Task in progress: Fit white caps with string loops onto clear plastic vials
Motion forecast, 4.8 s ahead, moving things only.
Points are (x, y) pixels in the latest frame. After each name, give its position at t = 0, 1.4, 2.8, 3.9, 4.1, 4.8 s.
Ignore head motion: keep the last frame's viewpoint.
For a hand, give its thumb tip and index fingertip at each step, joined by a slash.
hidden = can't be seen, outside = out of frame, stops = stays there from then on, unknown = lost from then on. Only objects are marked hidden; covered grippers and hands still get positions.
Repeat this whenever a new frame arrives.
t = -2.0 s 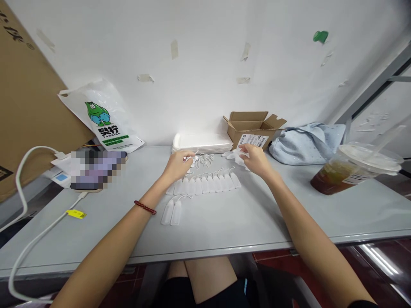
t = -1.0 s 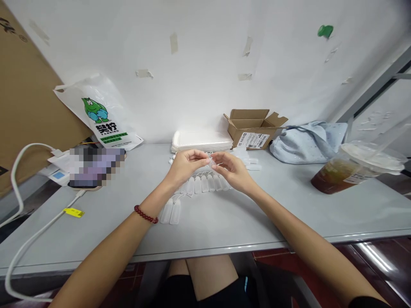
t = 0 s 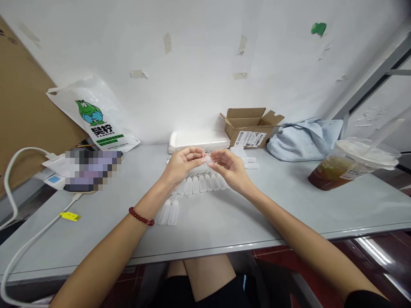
clear plastic vial: (210, 162) (203, 177) (181, 217) stops
white cap with string loop: (206, 156) (203, 169) hidden (182, 203) stops
left hand: (209, 160)/(205, 153) (203, 184)/(208, 172) (179, 225)/(184, 208) (189, 159)/(197, 160) stops
right hand: (209, 164)/(212, 157) (201, 172)/(204, 171) (189, 218)/(187, 216) (238, 154)/(231, 151) stops

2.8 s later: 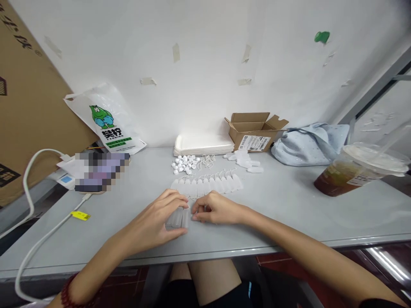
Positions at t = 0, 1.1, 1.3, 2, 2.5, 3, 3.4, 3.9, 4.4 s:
clear plastic vial: hidden hidden hidden hidden hidden (235, 158) (232, 159) (216, 162) (213, 163)
white cap with string loop: hidden hidden hidden hidden hidden hidden (196, 153) (203, 159) (207, 160)
left hand: (183, 227)/(189, 210) (194, 162)/(201, 163) (193, 163)/(201, 164) (194, 162)/(202, 163) (195, 167)/(203, 171) (195, 166)/(208, 166) (186, 160)/(199, 154) (192, 166)/(207, 162) (196, 165)/(210, 162)
right hand: (193, 220)/(191, 218) (242, 158)/(235, 155) (245, 159)/(236, 153) (243, 159)/(238, 153) (239, 159)/(236, 154) (237, 161)/(234, 156) (236, 162)/(233, 159) (220, 164)/(216, 162) (219, 166)/(213, 161)

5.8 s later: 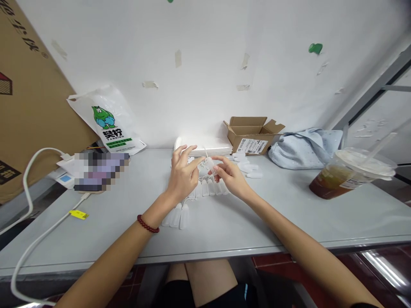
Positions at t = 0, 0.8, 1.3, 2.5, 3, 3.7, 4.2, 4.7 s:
clear plastic vial: (211, 165) (212, 168) (206, 183) (193, 220) stops
white cap with string loop: (207, 159) (211, 160) (205, 174) hidden hidden (193, 206) stops
left hand: (193, 166)/(207, 159) (214, 177)/(214, 159) (205, 189)/(212, 175) (188, 228)/(194, 215) (192, 226)/(193, 210) (194, 163)/(201, 164) (193, 160)/(195, 159) (202, 162)/(200, 163)
right hand: (214, 166)/(210, 159) (215, 166)/(211, 162) (206, 178)/(206, 182) (198, 217)/(202, 219) (200, 213)/(203, 215) (234, 159)/(229, 158) (236, 161)/(227, 157) (233, 162)/(227, 159)

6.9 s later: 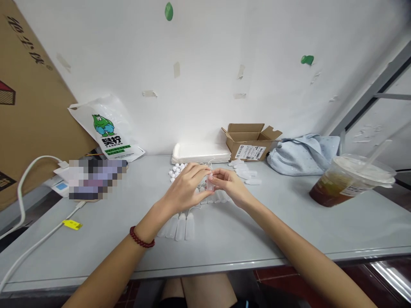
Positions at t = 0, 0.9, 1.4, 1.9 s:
clear plastic vial: (210, 184) (199, 231) (198, 228) (197, 227)
white cap with string loop: (210, 175) hidden hidden (197, 214)
left hand: (213, 191)/(215, 176) (199, 246)/(204, 227) (203, 242)/(206, 222) (198, 171)/(202, 172)
right hand: (208, 177)/(210, 177) (209, 234)/(212, 234) (207, 229)/(210, 229) (244, 164)/(239, 163)

